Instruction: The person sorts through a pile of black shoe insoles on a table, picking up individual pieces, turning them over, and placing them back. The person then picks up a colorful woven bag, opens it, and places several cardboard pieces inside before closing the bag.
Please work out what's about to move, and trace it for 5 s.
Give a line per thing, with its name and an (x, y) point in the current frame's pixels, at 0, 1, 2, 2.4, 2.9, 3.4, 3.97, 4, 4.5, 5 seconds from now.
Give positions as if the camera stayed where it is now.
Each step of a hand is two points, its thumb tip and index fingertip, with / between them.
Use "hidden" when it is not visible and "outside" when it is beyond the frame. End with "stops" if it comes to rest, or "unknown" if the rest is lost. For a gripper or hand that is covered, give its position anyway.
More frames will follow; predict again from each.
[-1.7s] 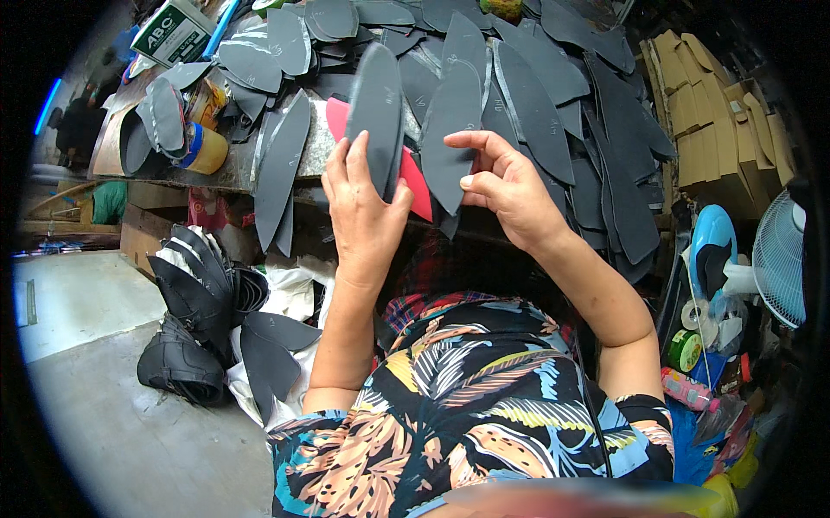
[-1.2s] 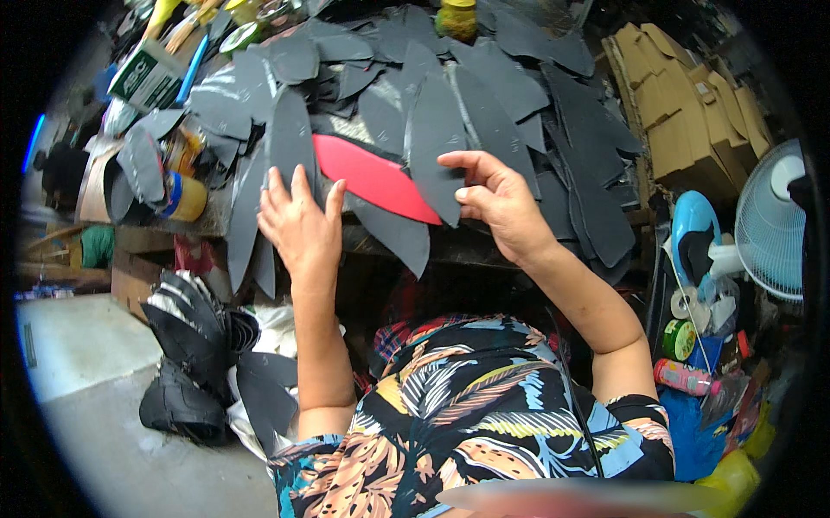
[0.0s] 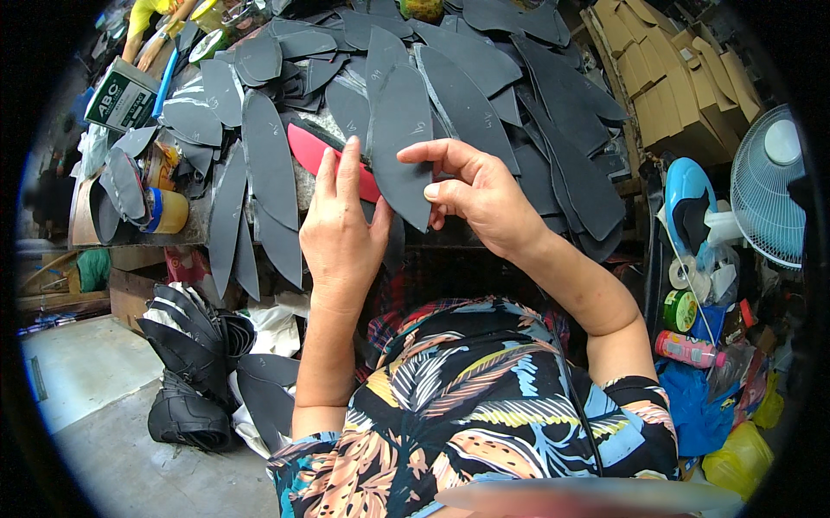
black leaf-shaped piece with glued edge: (401, 145) (429, 132) (411, 135) stops
black leaf-shaped piece with red back: (340, 162) (308, 184) (285, 244) (301, 198) (270, 184) stops
black leaf-shaped shoe piece: hidden (436, 181) (431, 181) (375, 180) (363, 191) (339, 155) (314, 117) (315, 116) (320, 122) (321, 110)
left hand: (382, 199)/(355, 140) (291, 211)/(286, 200) (252, 260)/(247, 257) (270, 234)/(268, 223) (289, 228)/(282, 201) (367, 216)/(361, 178) (325, 169)/(322, 135) (326, 170)/(326, 135) (355, 181)/(355, 154) (353, 184)/(342, 154)
right hand: (428, 189)/(401, 158) (504, 177)/(479, 134) (466, 170)/(452, 148) (404, 177)/(389, 148) (554, 163)/(545, 132) (570, 174)/(566, 144) (463, 155)/(452, 121) (466, 149)/(457, 118) (423, 189)/(418, 179) (472, 107)/(469, 106)

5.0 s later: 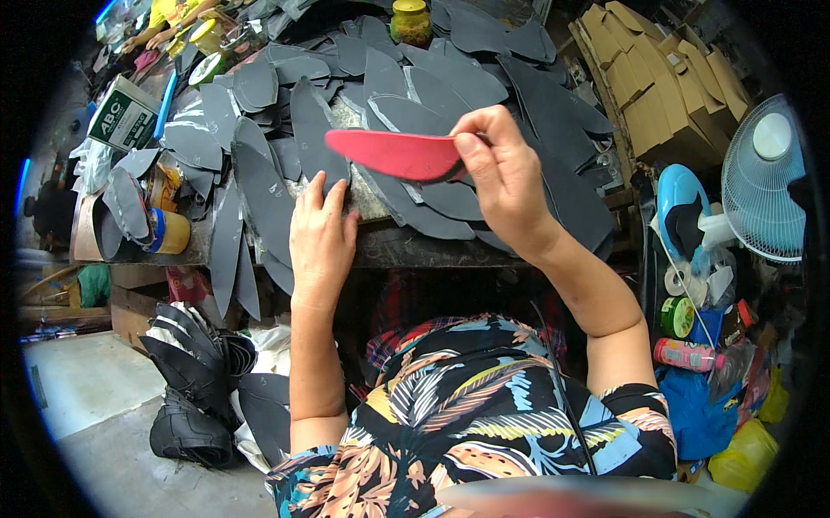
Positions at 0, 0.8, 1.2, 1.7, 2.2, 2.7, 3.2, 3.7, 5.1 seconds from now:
black leaf-shaped piece with glued edge: (418, 119) (434, 140) (446, 155) (450, 166) stops
black leaf-shaped piece with red back: (396, 154) (384, 200) (383, 208) (359, 201) (384, 211) (384, 214) (375, 174) (393, 215) (412, 220)
wide black shoe panel with red back: hidden (550, 165) (550, 165) (550, 165) (563, 194) (588, 188) (615, 180) (523, 214) (443, 194)
left hand: (349, 208)/(338, 179) (380, 213)/(335, 166) (379, 223)/(336, 173) (358, 218)/(346, 186) (388, 227)/(367, 193) (388, 230)/(367, 197) (423, 228)/(415, 195) (378, 208)/(371, 169) (386, 197)/(381, 164)
right hand: (459, 133)/(456, 132) (484, 189)/(473, 141) (490, 201)/(478, 153) (499, 218)/(483, 181) (553, 196)/(568, 154) (598, 163)/(597, 153) (628, 148)/(606, 141) (520, 159)/(505, 129) (419, 148)/(408, 127)

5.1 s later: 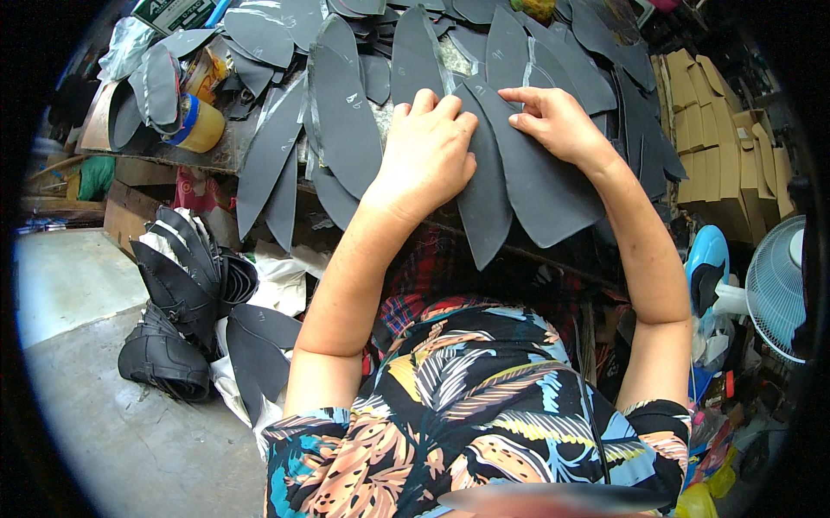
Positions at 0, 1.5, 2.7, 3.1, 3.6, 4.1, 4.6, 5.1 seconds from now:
black leaf-shaped piece with red back: (482, 188) (481, 156) (476, 223) (477, 208) (469, 203) (470, 183) (504, 234) (554, 243)
wide black shoe panel with red back: (542, 175) (552, 177) (532, 195) (539, 191) (545, 192) (565, 179) (587, 210) (635, 226)
left hand: (463, 155)/(468, 120) (458, 107)/(413, 51) (477, 141)/(470, 133) (481, 156)/(483, 143) (494, 186)/(485, 159) (510, 187)/(494, 156) (467, 148)/(460, 136) (489, 165)/(504, 178)
right hand: (510, 119)/(501, 93) (520, 113)/(528, 99) (558, 230)/(533, 213) (565, 225)/(537, 213) (560, 226)/(543, 221) (545, 250)/(539, 201) (557, 243)/(561, 216) (613, 251)/(625, 226)

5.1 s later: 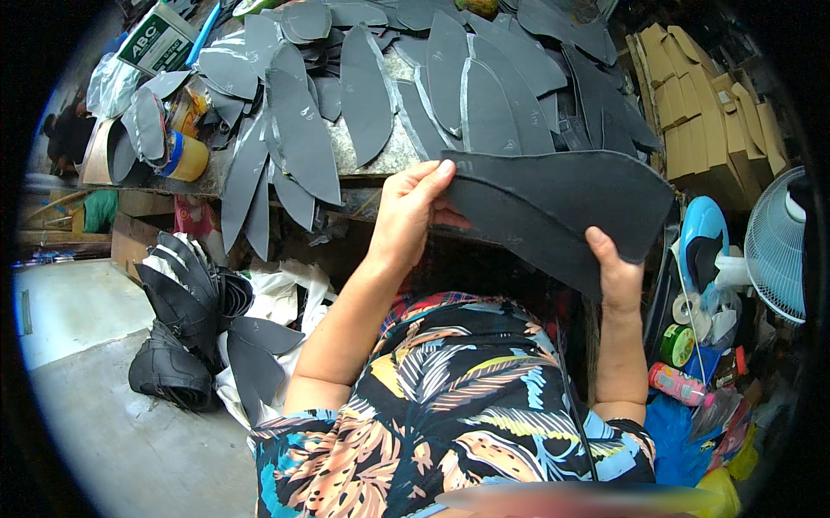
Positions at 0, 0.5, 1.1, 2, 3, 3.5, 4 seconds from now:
black leaf-shaped piece with red back: (521, 231) (607, 225) (598, 247) (544, 256) (541, 252) (530, 256) (519, 260)
wide black shoe panel with red back: (586, 197) (658, 206) (655, 211) (568, 189) (570, 188) (563, 193) (553, 227)
black leaf-shaped piece with red back: (446, 71) (446, 71) (458, 106) (485, 162) (489, 165) (507, 152) (489, 168)
left hand: (444, 162)/(464, 173) (466, 103)/(524, 84) (420, 125)/(423, 104) (440, 206)/(464, 176) (449, 214)/(467, 181) (456, 237)/(465, 182) (468, 233)/(470, 176)
right hand: (588, 232)/(599, 205) (664, 248)/(675, 227) (669, 244)/(685, 215) (604, 202)/(607, 177) (601, 199)/(602, 179) (596, 212)/(599, 190) (589, 232)/(598, 201)

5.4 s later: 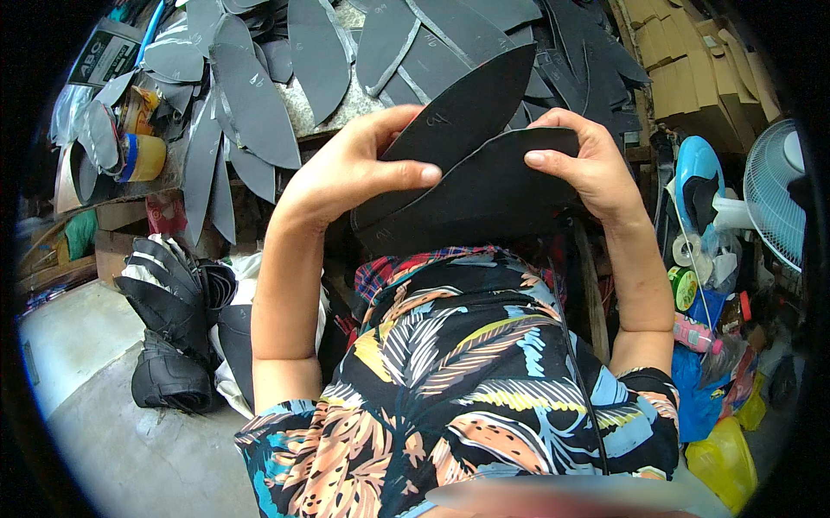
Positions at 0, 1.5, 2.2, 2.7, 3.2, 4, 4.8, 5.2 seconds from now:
black leaf-shaped piece with red back: (447, 236) hidden (402, 201) (421, 139) (401, 106) (410, 115) (429, 119) (429, 113)
wide black shoe panel with red back: (499, 188) (490, 171) (483, 181) (496, 123) (463, 89) (470, 95) (485, 89) (472, 79)
black leaf-shaped piece with red back: (464, 117) (500, 121) (487, 104) (527, 49) (486, 29) (488, 37) (493, 33) (464, 16)
left hand: (440, 187)/(446, 131) (440, 182)/(451, 112) (362, 111)/(349, 84) (420, 106)/(396, 62) (401, 75)/(344, 39) (402, 81)/(352, 46) (413, 81)/(363, 45) (419, 76)/(371, 38)
right hand: (526, 157)/(524, 138) (505, 147)/(496, 126) (534, 154)/(525, 116) (567, 112)/(545, 92) (565, 110)/(553, 70) outside outside (491, 92)/(481, 50)

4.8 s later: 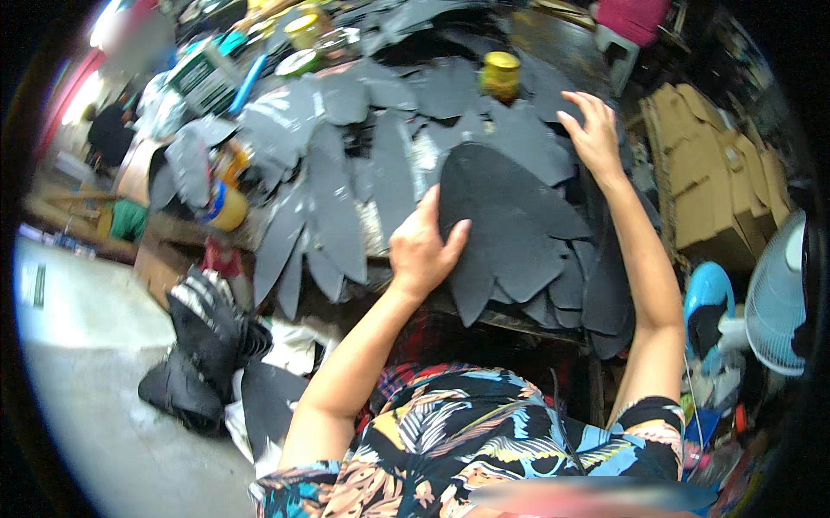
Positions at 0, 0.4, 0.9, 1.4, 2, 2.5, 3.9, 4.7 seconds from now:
black leaf-shaped piece with red back: (469, 259) (466, 256) (464, 259) (462, 257) (460, 261) (460, 260) (443, 253) (443, 253)
black leaf-shaped piece with red back: (529, 192) (510, 174) (527, 187) (529, 188) (527, 188) (530, 192) (527, 200) (527, 200)
left hand: (463, 224)/(430, 185) (468, 221)/(436, 181) (470, 218)/(437, 182) (469, 220)/(439, 182) (469, 219)/(436, 174) (467, 218)/(436, 174) (468, 245)/(455, 217) (493, 310)/(492, 306)
right hand: (560, 115)/(566, 95) (520, 244)/(518, 207) (541, 303)/(535, 275) (535, 307)/(532, 280) (517, 319)/(516, 288) (515, 318)/(515, 284) (534, 335)/(539, 261) (501, 378)/(491, 296)

